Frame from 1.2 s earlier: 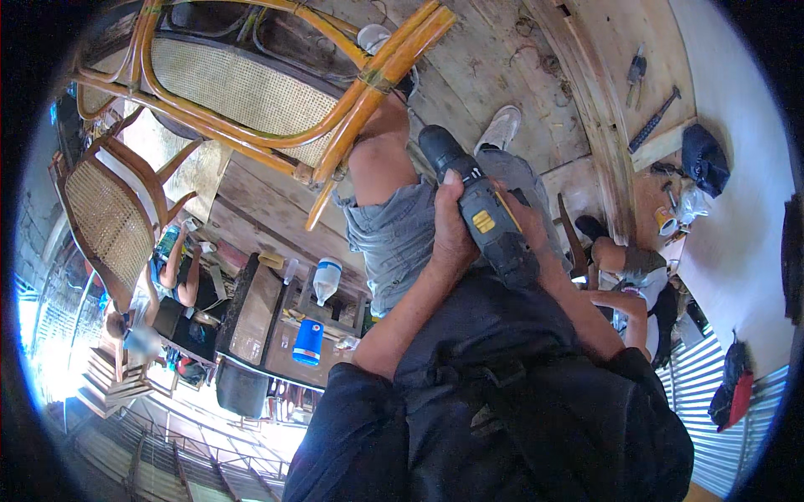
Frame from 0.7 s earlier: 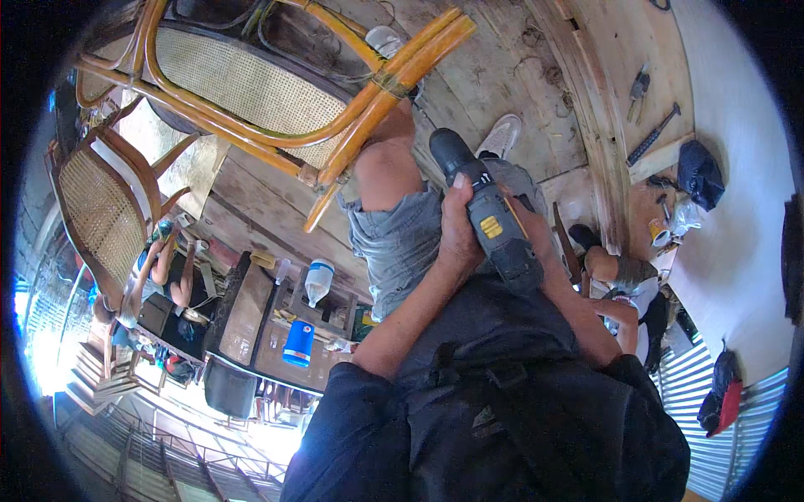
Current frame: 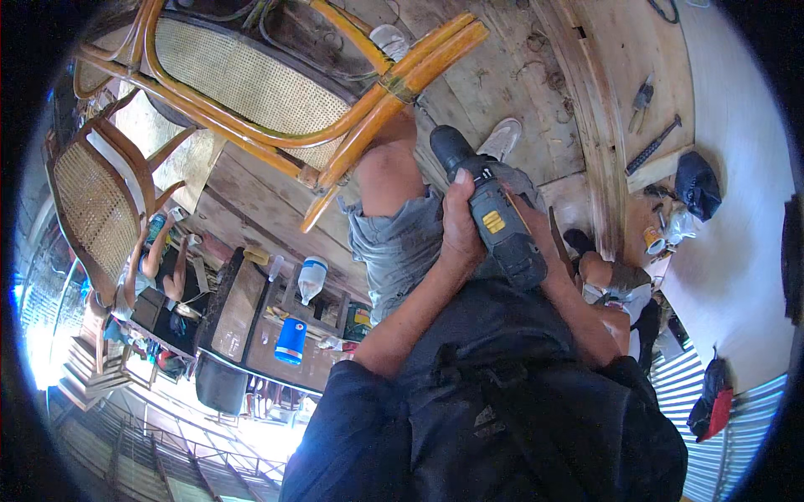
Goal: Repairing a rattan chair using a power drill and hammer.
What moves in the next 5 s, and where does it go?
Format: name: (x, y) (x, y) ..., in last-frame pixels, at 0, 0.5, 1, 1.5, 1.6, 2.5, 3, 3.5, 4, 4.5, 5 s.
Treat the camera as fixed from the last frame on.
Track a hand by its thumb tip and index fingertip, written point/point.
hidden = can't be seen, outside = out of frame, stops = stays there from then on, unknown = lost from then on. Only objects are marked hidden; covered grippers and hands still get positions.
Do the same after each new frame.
black and yellow cordless drill: (490, 211) (486, 204) (487, 202) (487, 201) (486, 200) (575, 216) (574, 172) (564, 183) (548, 151) (554, 169) (571, 121)
orange rattan chair with woven cane seat: (251, 88) (251, 88) (251, 88) (251, 88) (251, 88) (251, 88) (250, 74) (276, 57) (287, 59) (255, 70) (249, 68)
left hand: (457, 174)/(499, 189) (455, 167)/(495, 182) (453, 165)/(495, 181) (453, 166)/(493, 177) (453, 166)/(493, 178) (390, 116)/(379, 105) (377, 98)/(375, 110) (381, 107)/(378, 108) (382, 108)/(379, 113) (371, 85)/(365, 106) (370, 83)/(365, 104)
right hand: (501, 216)/(501, 180) (500, 205)/(495, 178) (493, 210)/(494, 195) (492, 210)/(496, 192) (494, 205)/(493, 186) (560, 237)/(567, 221) (559, 197)/(571, 188) (548, 200)/(554, 188) (546, 198)/(554, 184) (547, 194)/(553, 187) (574, 147)/(577, 139)

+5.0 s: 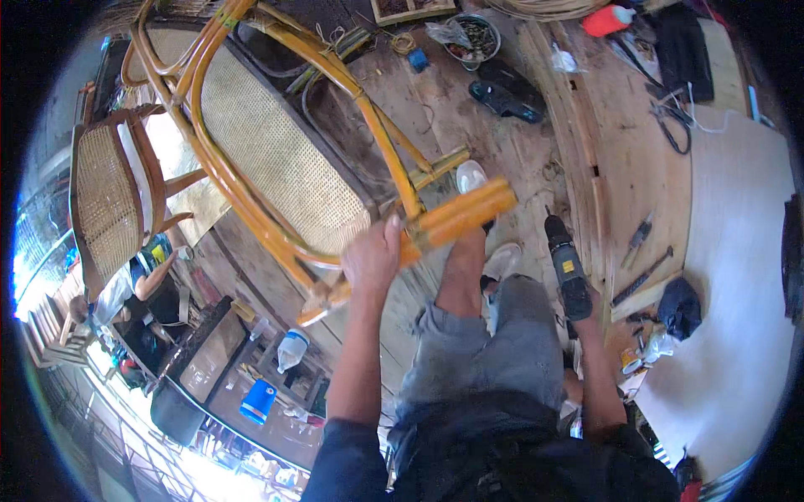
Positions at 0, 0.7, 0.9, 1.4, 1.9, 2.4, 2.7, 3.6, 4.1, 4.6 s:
black and yellow cordless drill: (568, 266) (566, 176) (571, 171) (577, 168) (576, 173) (575, 169) (576, 176) (579, 287) (521, 341) (488, 344)
orange rattan chair with woven cane seat: (286, 163) (345, 122) (357, 112) (364, 112) (361, 111) (358, 116) (363, 116) (286, 159) (279, 165) (283, 188)
left hand: (396, 221)/(385, 235) (534, 217)/(512, 185) (535, 218)/(519, 194) (536, 221)/(522, 203) (536, 222)/(522, 207) (534, 220)/(523, 203) (531, 211)/(522, 197) (432, 238)/(402, 221) (402, 211)/(391, 214) (417, 271)/(405, 261)
right hand: (565, 292)/(569, 283) (576, 185)/(569, 180) (579, 180)/(577, 182) (589, 176)/(585, 181) (587, 182)/(582, 187) (588, 182)/(583, 186) (586, 187)/(582, 190) (554, 317)/(570, 300) (508, 366)/(516, 358) (485, 365)/(488, 346)

